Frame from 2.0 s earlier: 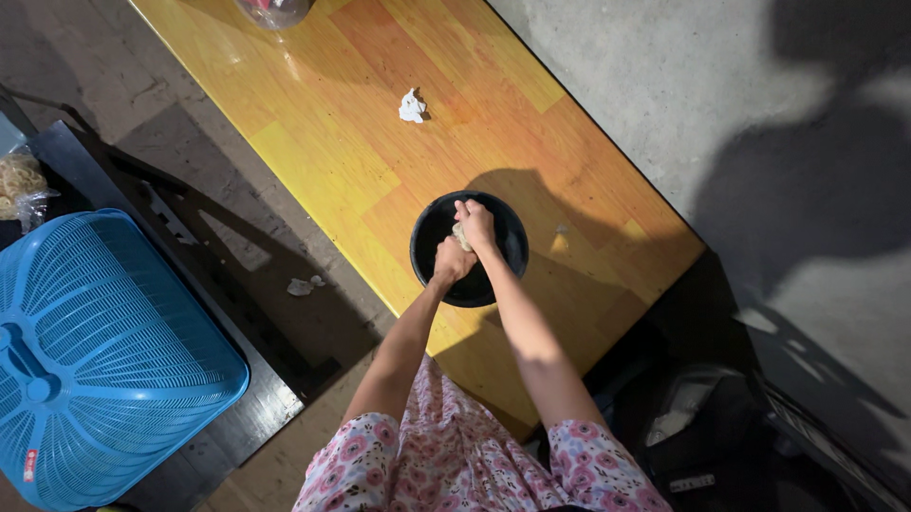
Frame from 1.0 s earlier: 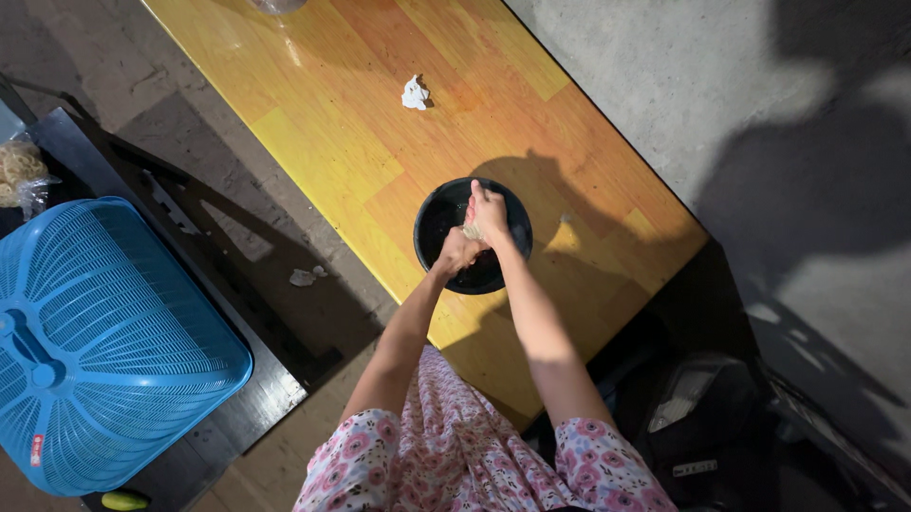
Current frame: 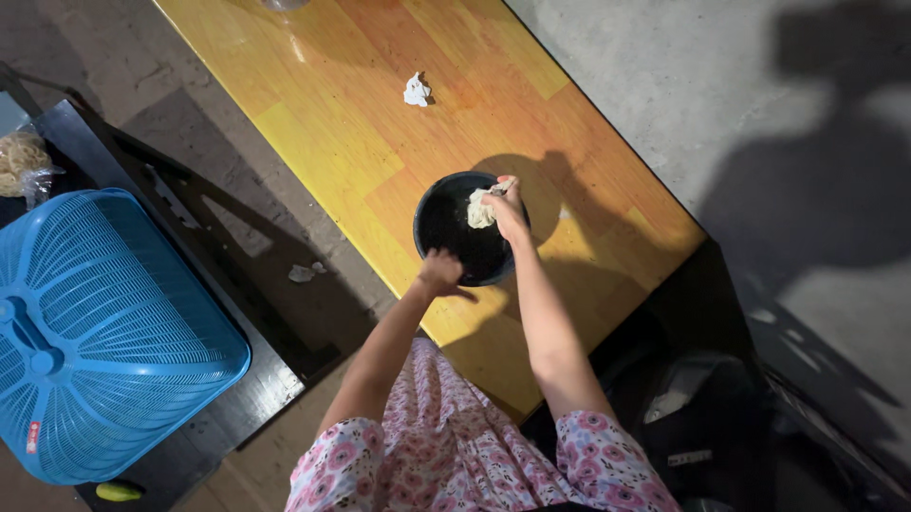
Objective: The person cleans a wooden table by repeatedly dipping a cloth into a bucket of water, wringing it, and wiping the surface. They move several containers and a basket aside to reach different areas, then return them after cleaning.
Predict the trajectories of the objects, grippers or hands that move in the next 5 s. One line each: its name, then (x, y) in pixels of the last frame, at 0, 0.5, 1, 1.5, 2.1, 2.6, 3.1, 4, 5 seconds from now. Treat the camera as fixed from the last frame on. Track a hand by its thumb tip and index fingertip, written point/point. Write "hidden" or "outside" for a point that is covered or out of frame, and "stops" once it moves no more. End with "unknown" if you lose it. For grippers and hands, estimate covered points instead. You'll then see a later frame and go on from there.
cream cleaning cloth: (483, 208) (488, 205) (481, 250) (470, 332) (495, 380) (432, 314) (491, 337) (488, 343) (506, 357)
black plastic bucket: (471, 229) (465, 213) (497, 245) stops
left hand: (471, 291)/(453, 264) (441, 246)/(440, 250) (459, 256)/(455, 246) (451, 326)/(447, 321) (473, 374)/(474, 364) (401, 340)/(404, 330) (450, 360)/(455, 344) (457, 362)/(462, 346) (505, 323)/(527, 318)
right hand: (483, 193)/(497, 176) (493, 203)/(500, 192) (501, 252)/(502, 238) (497, 318)/(496, 307) (506, 366)/(531, 362) (425, 332)/(432, 312) (461, 355)/(472, 337) (473, 362)/(480, 343) (517, 350)/(540, 343)

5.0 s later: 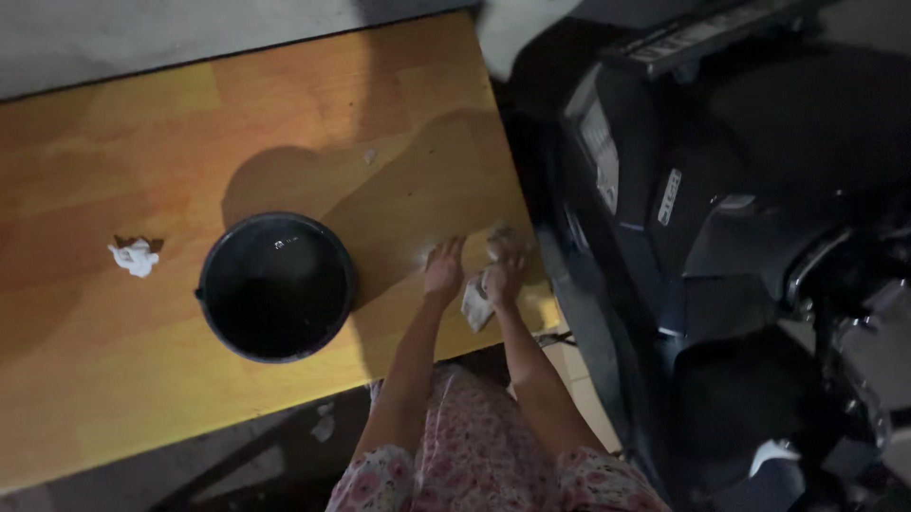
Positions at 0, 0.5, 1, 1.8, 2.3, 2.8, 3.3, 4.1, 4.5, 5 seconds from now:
cream cleaning cloth: (490, 277) (472, 299) (454, 322) (424, 319) (518, 268) (565, 209) (512, 174) (529, 204) (567, 241) (419, 280)
left hand: (455, 262)/(461, 238) (470, 267)/(478, 245) (464, 295)/(482, 268) (441, 294)/(461, 275) (464, 257)/(479, 224) (456, 194)/(466, 163) (464, 199)/(475, 164) (484, 214)/(499, 186) (483, 226)/(500, 197) (455, 233)/(469, 199)
right hand: (488, 262)/(492, 237) (456, 281)/(461, 257) (444, 303)/(467, 281) (385, 330)/(402, 307) (481, 258)/(504, 247) (532, 208)/(550, 194) (492, 198)/(504, 175) (508, 220)/(528, 203) (545, 251)/(573, 235) (404, 265)/(411, 243)

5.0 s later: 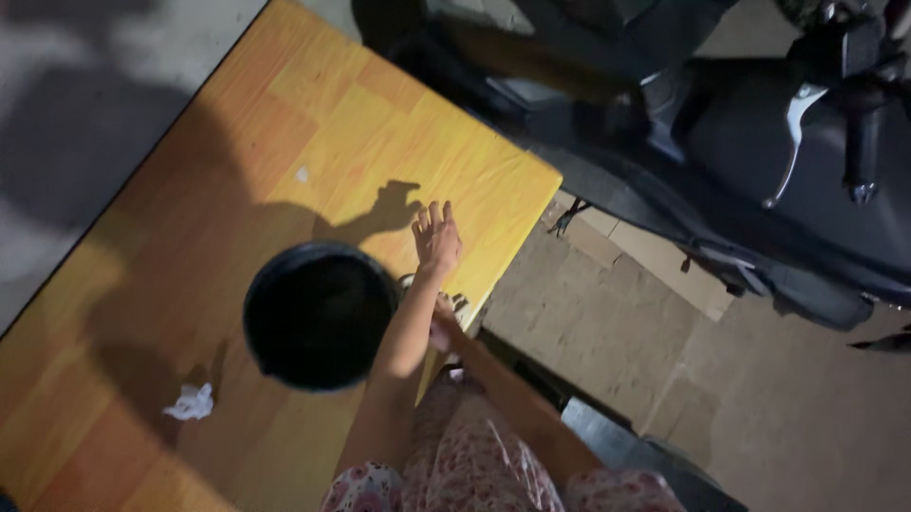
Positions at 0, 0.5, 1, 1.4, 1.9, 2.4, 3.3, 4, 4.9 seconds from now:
cream cleaning cloth: (450, 303) (471, 315) (453, 298) (498, 168) (484, 143) (453, 203) hidden (361, 197) (311, 261)
left hand: (454, 240)/(446, 202) (452, 283)/(450, 246) (449, 256)/(441, 218) (449, 209)/(442, 171) (450, 161)/(441, 138) (423, 161)/(409, 127) (400, 173)/(378, 150) (360, 220)/(334, 213) (382, 289)/(342, 283)
right hand: (426, 299)/(420, 275) (427, 309)/(430, 280) (441, 276)/(444, 252) (487, 184)/(493, 159) (476, 171)/(470, 143) (436, 214)/(420, 195) (415, 206)/(404, 194) (386, 226)/(364, 218) (345, 274)/(324, 275)

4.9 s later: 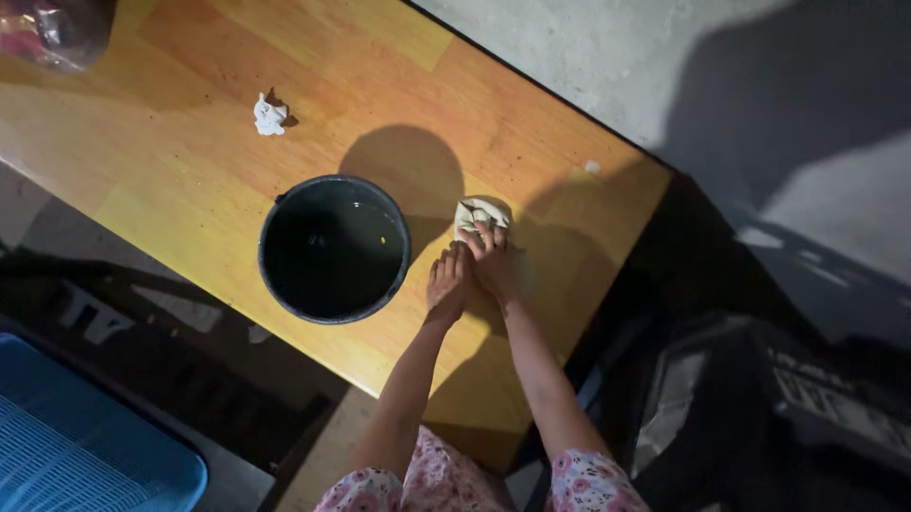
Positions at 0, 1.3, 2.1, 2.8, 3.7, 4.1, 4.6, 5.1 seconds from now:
cream cleaning cloth: (481, 222) (515, 195) (484, 181) (449, 178) (422, 193) (474, 132) (471, 129) (424, 180)
black plastic bucket: (335, 249) (284, 248) (152, 227) stops
left hand: (457, 288)/(459, 250) (395, 243)/(387, 234) (424, 253)/(411, 224) (397, 239)/(384, 211) (405, 211)/(396, 189) (404, 218)/(398, 193) (409, 219)/(404, 195) (411, 216)/(400, 193)
right hand: (467, 251)/(463, 232) (381, 198)/(394, 201) (465, 206)/(475, 178) (452, 204)/(455, 182) (428, 223)/(423, 199) (466, 167)/(470, 144) (467, 163)/(466, 135) (422, 212)/(423, 188)

